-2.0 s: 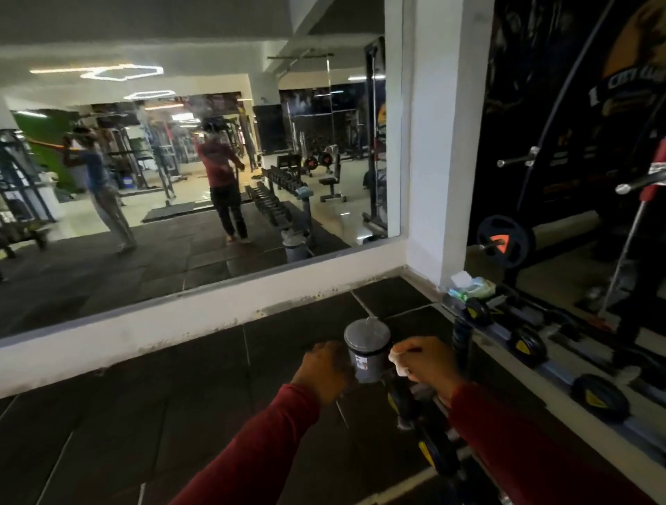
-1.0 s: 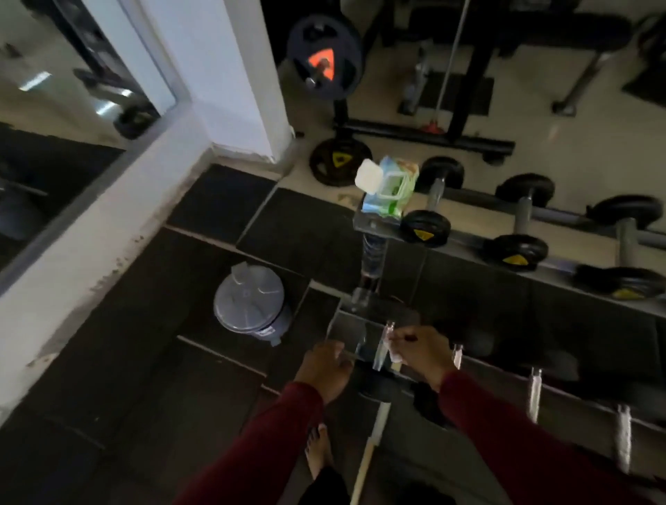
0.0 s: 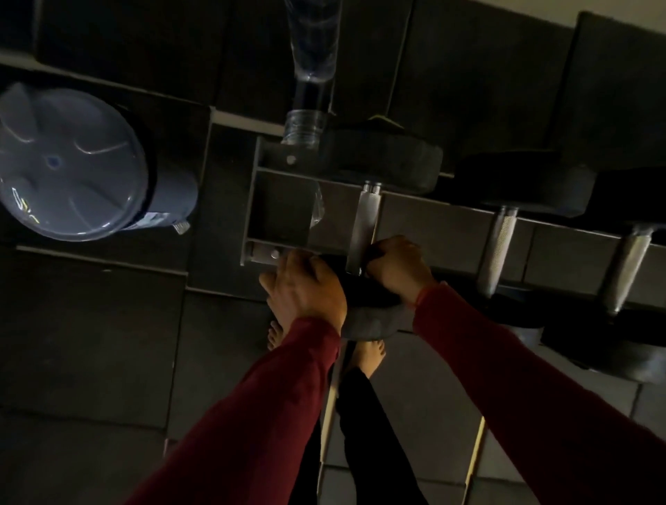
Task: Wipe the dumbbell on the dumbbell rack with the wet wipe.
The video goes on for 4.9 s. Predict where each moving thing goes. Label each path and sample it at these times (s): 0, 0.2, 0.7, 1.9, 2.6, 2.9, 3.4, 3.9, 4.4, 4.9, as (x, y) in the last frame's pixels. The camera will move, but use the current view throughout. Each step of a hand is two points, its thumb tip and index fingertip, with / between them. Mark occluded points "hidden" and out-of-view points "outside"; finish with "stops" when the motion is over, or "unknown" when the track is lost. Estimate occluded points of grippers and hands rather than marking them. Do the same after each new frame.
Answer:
white wet wipe: (370, 275) (364, 272) (363, 271) (339, 268) (347, 268) (361, 205) (386, 194) (388, 194) (354, 195) (377, 197)
left hand: (309, 260)/(314, 256) (309, 259)/(312, 254) (307, 260)/(317, 256) (285, 265)/(301, 259) (289, 264)/(304, 259) stops
right hand: (370, 264)/(364, 260) (367, 275)/(363, 267) (364, 270)/(370, 266) (340, 259)/(360, 242) (347, 269)/(358, 266) (357, 198)/(372, 204) (381, 202)/(385, 195) (382, 205)/(384, 199) (357, 192)/(357, 194) (381, 193)/(388, 191)

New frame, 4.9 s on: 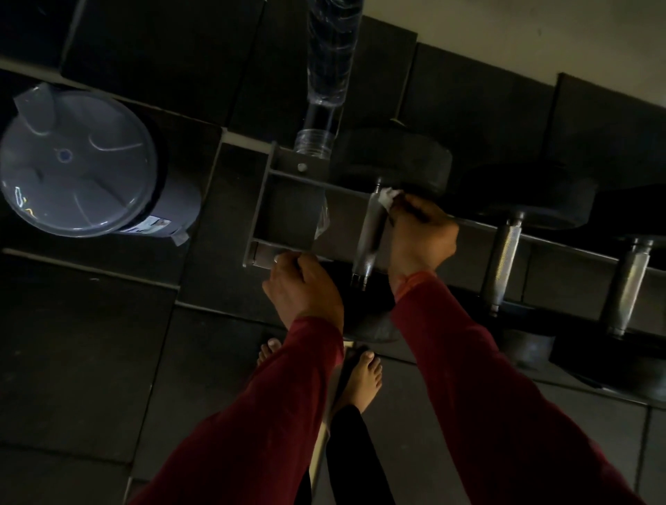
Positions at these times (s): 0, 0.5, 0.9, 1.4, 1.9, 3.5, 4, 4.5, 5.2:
white wet wipe: (388, 198) (379, 245) (380, 256) (377, 247) (352, 263) hidden hidden hidden (494, 303)
left hand: (300, 259)/(315, 258) (301, 259)/(316, 256) (300, 259)/(314, 253) (301, 257)/(312, 253) (301, 256)/(314, 252) (500, 346)/(460, 310) (500, 347)/(459, 314) stops
right hand: (392, 195)/(399, 192) (375, 246)/(382, 243) (382, 274)/(378, 260) (371, 252)/(371, 261) (353, 251)/(350, 245) (510, 311)/(504, 312) unknown

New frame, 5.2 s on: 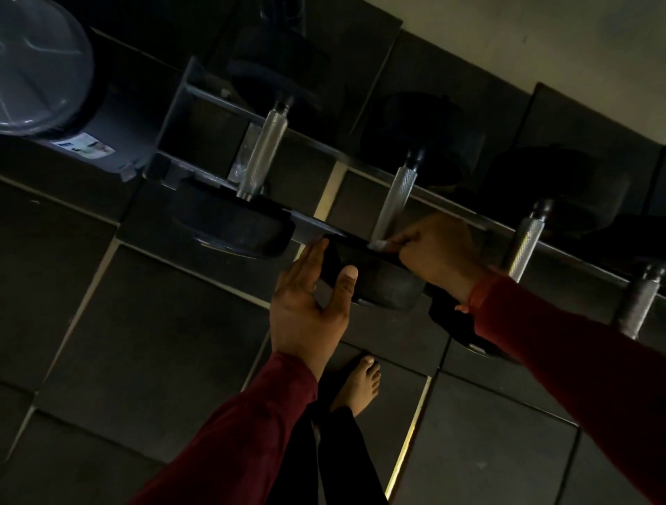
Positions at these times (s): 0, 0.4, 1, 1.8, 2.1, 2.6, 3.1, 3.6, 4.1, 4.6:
white wet wipe: (379, 246) (382, 238) (388, 225) (407, 177) (421, 180) (421, 180) (382, 171) (401, 171) (402, 227) (401, 225)
left hand: (352, 271)/(325, 239) (354, 271)/(326, 238) (339, 227)/(345, 234) (318, 223)/(314, 231) stops
right hand: (385, 246)/(381, 243) (391, 243)/(389, 246) (393, 216)/(389, 210) (414, 177)/(420, 174) (417, 178)/(424, 185) (417, 178)/(422, 181) (390, 173)/(387, 168) (416, 171)/(414, 163) (396, 235)/(393, 227) (398, 222)/(399, 214)

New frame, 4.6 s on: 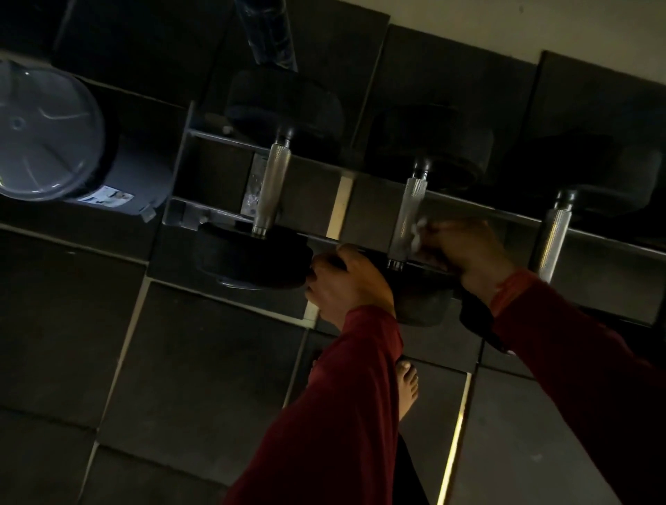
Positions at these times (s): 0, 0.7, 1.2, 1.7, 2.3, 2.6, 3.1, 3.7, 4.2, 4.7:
white wet wipe: (417, 235) (387, 252) (388, 239) (390, 238) (529, 258) (527, 294) (535, 297) (528, 293) (533, 292) (538, 291)
left hand: (337, 248)/(333, 252) (338, 248)/(331, 253) (336, 247)/(334, 252) (333, 246)/(332, 250) (487, 308)/(456, 281) (499, 300)/(486, 295) (488, 299)/(471, 296) (487, 298)/(471, 294) stops
right hand: (414, 232)/(413, 225) (400, 253)/(396, 247) (375, 242)/(383, 241) (414, 220)/(393, 220) (543, 264)/(521, 250) (544, 293)/(542, 302) (561, 295)/(582, 306) (541, 295)/(536, 292) (538, 291)/(529, 281) (551, 295)/(546, 285)

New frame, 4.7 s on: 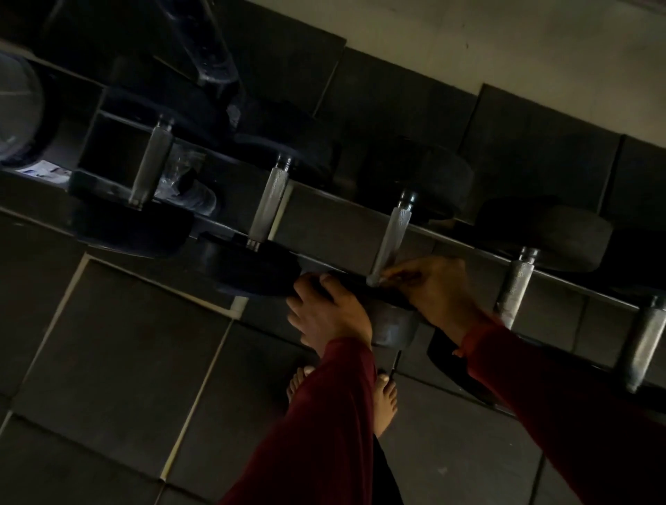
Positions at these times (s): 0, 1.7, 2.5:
white wet wipe: (375, 279) (418, 215) (415, 217)
right hand: (383, 283)/(382, 274) (409, 213)/(417, 212) (418, 217)/(426, 211)

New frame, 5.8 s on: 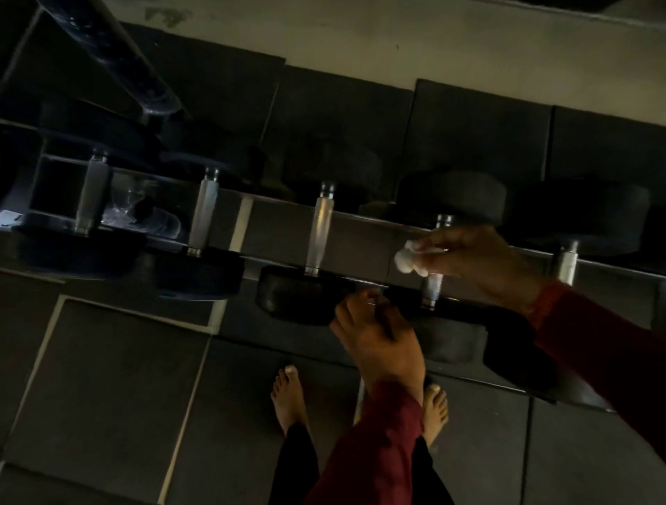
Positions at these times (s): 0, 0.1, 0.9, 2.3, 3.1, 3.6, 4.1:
white wet wipe: (408, 259) (415, 278) hidden (441, 298) (440, 230) (447, 235) (453, 239)
left hand: (381, 303)/(375, 290) (386, 297)/(373, 292) (377, 303)/(366, 302) stops
right hand: (415, 260)/(412, 249) (426, 275)/(420, 269) (426, 301)/(421, 299) (439, 305)/(442, 298) (445, 231)/(446, 225) (454, 229)/(453, 232) (455, 233)/(457, 235)

